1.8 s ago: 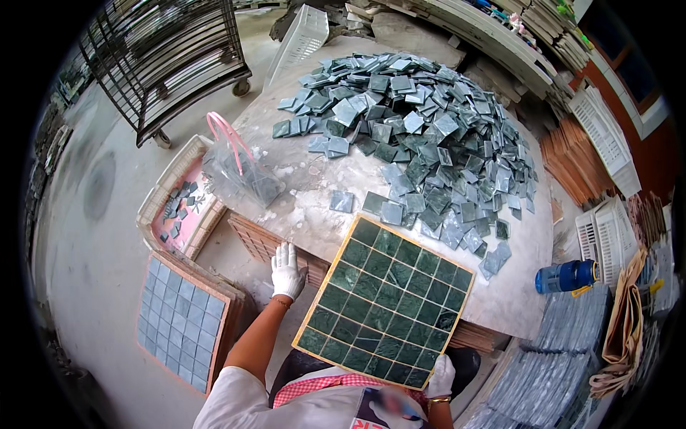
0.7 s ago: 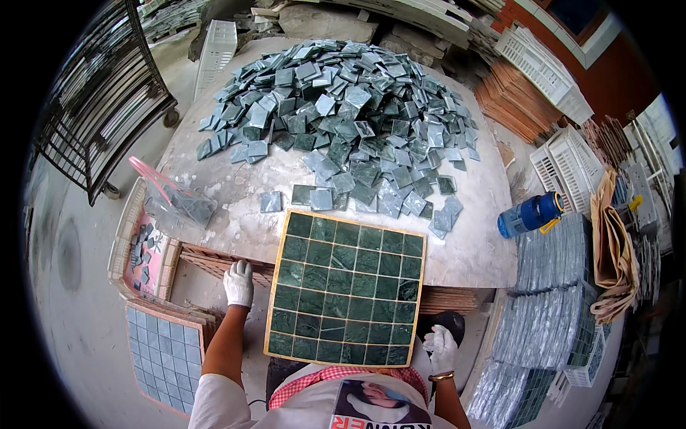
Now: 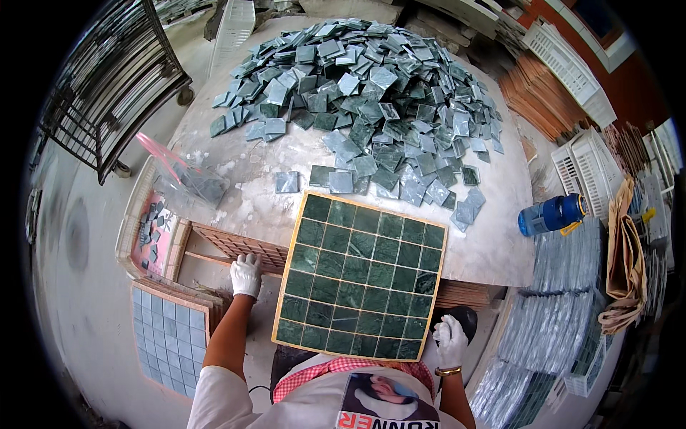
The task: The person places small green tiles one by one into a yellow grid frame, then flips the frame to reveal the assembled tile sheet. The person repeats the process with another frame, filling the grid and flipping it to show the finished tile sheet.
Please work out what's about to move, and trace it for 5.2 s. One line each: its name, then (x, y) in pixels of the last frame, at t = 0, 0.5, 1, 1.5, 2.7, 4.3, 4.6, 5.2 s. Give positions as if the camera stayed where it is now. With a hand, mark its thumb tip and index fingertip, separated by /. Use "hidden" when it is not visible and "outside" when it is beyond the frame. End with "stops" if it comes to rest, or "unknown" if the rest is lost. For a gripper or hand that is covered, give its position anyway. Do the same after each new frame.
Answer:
orange backing board: (211, 258) (211, 258) (211, 258) (211, 258) (211, 258) hidden hidden (225, 266)
left hand: (255, 267)/(257, 258) (261, 257)/(261, 257) (260, 257)/(259, 257) (260, 256)/(259, 256) (267, 264)/(261, 246) (235, 271)/(238, 279) (273, 253)/(253, 243) (245, 265)/(250, 263)
right hand: (444, 322)/(445, 315) (360, 288)/(338, 289) (365, 268)/(347, 262) (375, 282)/(379, 263) (420, 271)/(419, 264) (443, 307)/(443, 300) (452, 312)/(451, 305) (446, 322)/(447, 315)

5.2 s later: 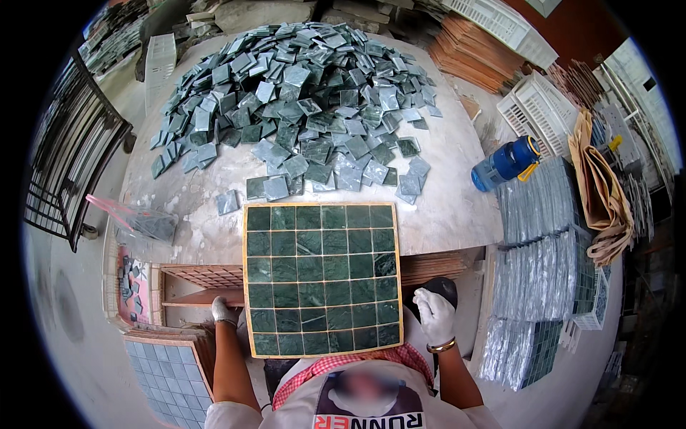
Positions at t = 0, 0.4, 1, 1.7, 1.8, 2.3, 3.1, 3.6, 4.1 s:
yellow grid frame: (323, 279) (323, 279) (323, 279) (323, 279) (323, 279) (315, 269) (322, 271) (361, 288) (361, 288)
orange backing board: (204, 298) (180, 303) (88, 314) (250, 241) (231, 250) (214, 258) (192, 268) (233, 221) (332, 251)
sheet of green tiles: (323, 279) (323, 279) (323, 279) (323, 279) (323, 279) (315, 269) (322, 271) (361, 288) (361, 288)
left hand: (221, 293)/(225, 290) (157, 315)/(161, 309) outside/(121, 417) (184, 339)/(184, 303) (172, 342)/(182, 309) unknown
right hand: (420, 299)/(419, 292) (436, 295)/(435, 289) (353, 307)/(341, 279) (360, 288)/(357, 286) (344, 301)/(344, 292) (392, 214)/(400, 215) (378, 210)/(398, 210) (351, 324)/(329, 283) (415, 259)/(402, 251)

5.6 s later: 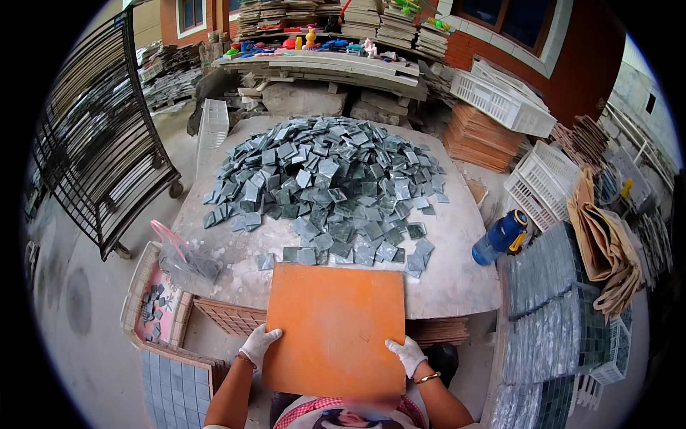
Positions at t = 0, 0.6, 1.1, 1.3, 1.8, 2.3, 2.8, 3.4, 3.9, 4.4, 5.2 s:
yellow grid frame: hidden (353, 313) (335, 331) (335, 333) (337, 342) (336, 338) (332, 326) (341, 214) (341, 217) stops
orange backing board: (336, 330) (353, 349) (341, 396) (340, 374) (337, 329) (335, 279) (337, 337) stops
small green tile: hidden hidden hidden hidden hidden hidden hidden (293, 262) (295, 258) (295, 259) (283, 275)
left hand: (281, 330)/(285, 325) (264, 309)/(270, 295) (272, 326)/(280, 314) (272, 305)/(277, 293) (285, 295)/(286, 284) (282, 388)/(281, 373) (208, 353)/(218, 326) (291, 239)/(285, 232) (290, 259)/(296, 246) (288, 258)/(290, 249) (282, 274)/(285, 272)
right hand: (385, 339)/(385, 336) (417, 301)/(413, 294) (399, 320)/(392, 311) (394, 303)/(390, 291) (380, 294)/(383, 282) (397, 380)/(398, 367) (474, 347)/(451, 316) (397, 240)/(403, 236) (400, 257)/(410, 245) (443, 341)/(445, 335) (436, 354)/(438, 350)

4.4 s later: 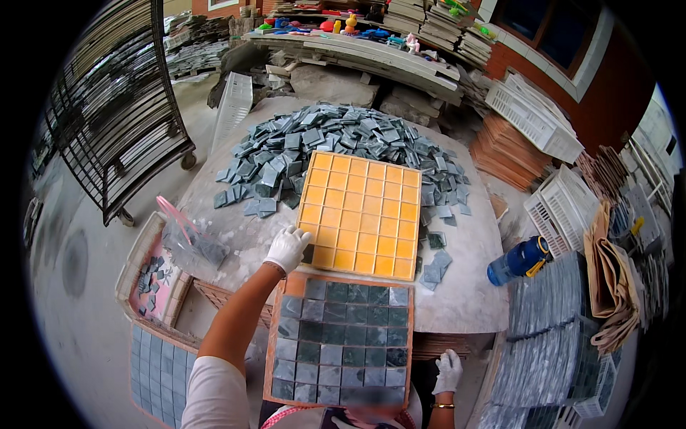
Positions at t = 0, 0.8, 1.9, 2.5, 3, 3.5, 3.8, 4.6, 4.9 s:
small green tile: (308, 254) (294, 271) hidden (294, 285) stops
left hand: (299, 251)/(304, 242) (292, 269)/(295, 266) (318, 311)/(304, 278) (344, 310)/(330, 277) (349, 320)/(335, 284) (359, 308)/(350, 275) (359, 315)/(351, 280) (359, 313)/(349, 278) (372, 307)/(363, 273)
right hand: (444, 355)/(447, 349) (434, 366)/(437, 362) (426, 370)/(429, 366) (423, 365)/(426, 362) (417, 367)/(420, 364) (414, 367)/(417, 365) stops

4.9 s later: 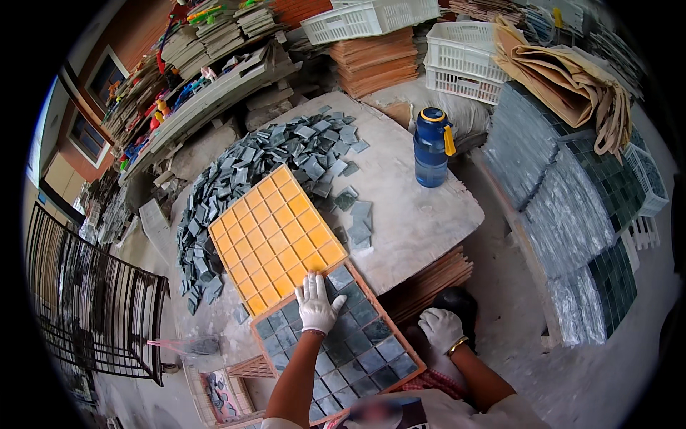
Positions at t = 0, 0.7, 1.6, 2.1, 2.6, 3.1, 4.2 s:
left hand: (342, 297)/(314, 276) (376, 301)/(349, 274) (394, 346)/(370, 316) (395, 383)/(380, 353) (322, 392)/(299, 377) (293, 399)/(282, 387) (307, 382)/(300, 379)
right hand: (419, 322)/(422, 318) (421, 321)/(425, 317) (430, 317)/(432, 311) (424, 320)/(425, 303) (376, 384)/(368, 346) (322, 413)/(299, 387) (425, 324)/(427, 309)

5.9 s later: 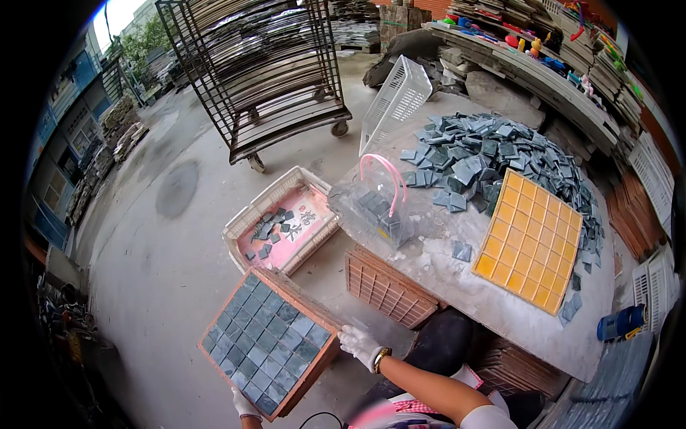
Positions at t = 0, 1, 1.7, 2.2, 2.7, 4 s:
yellow grid frame: (530, 241) (526, 239) (477, 347) (491, 321) (505, 306) (505, 306)
orange backing board: (268, 343) (265, 309) (265, 309) (265, 309) (265, 309) hidden
sheet of green tiles: (266, 343) (266, 313) (266, 313) (266, 313) (266, 313) hidden
left hand: (231, 383)/(242, 375) (227, 333)/(229, 328) (408, 348)/(415, 331) (441, 311)/(432, 296) (452, 155)/(435, 146) (510, 198)/(507, 181)
right hand: (339, 332)/(342, 328) (541, 286)/(550, 288) (494, 392)/(489, 389) (502, 379)/(496, 379) (550, 326)/(568, 316) (551, 322)/(567, 316)

